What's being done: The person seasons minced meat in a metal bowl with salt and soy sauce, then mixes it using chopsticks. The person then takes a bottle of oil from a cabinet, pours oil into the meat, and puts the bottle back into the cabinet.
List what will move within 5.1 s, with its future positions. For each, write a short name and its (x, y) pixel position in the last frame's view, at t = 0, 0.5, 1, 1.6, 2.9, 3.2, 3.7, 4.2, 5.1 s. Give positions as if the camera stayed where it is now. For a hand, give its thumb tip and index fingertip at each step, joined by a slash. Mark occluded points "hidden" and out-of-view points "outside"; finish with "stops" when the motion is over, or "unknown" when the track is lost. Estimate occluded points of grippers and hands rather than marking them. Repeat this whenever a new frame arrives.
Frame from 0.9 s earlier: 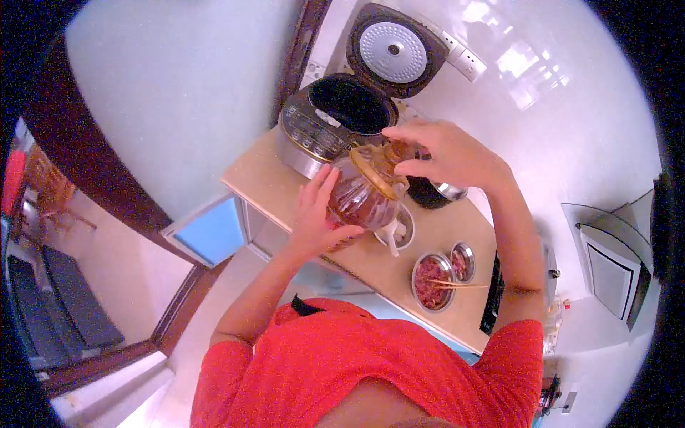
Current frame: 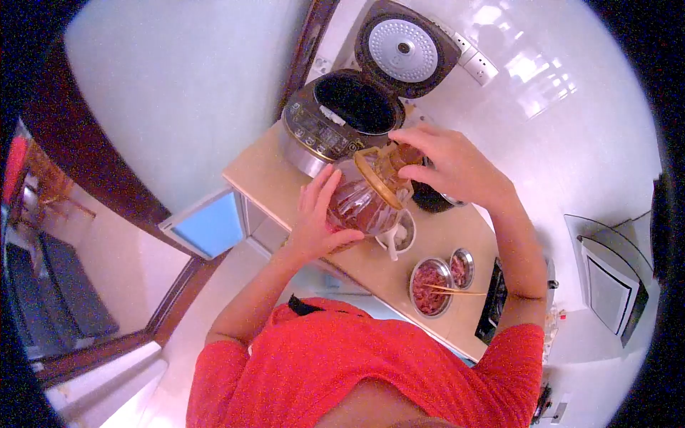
large plastic cooking oil bottle with red label: (367, 198) (367, 201) (365, 204) (344, 202) (302, 258) (202, 312) (213, 259) (262, 224) (266, 213)
left hand: (362, 235)/(336, 174) (362, 235)/(337, 174) (355, 233)/(327, 174) (237, 257)/(213, 233) (201, 359)/(178, 340) (161, 351)/(141, 331) (173, 375)/(158, 363) (199, 358)/(188, 353) (193, 259)/(185, 237)
right hand: (417, 173)/(399, 137) (419, 173)/(393, 148) (415, 169)/(398, 142) (391, 158)/(392, 136) (426, 202)/(364, 152) (244, 250)/(228, 244) (236, 240)/(232, 253) (280, 210)/(274, 215) (250, 270)/(250, 268)

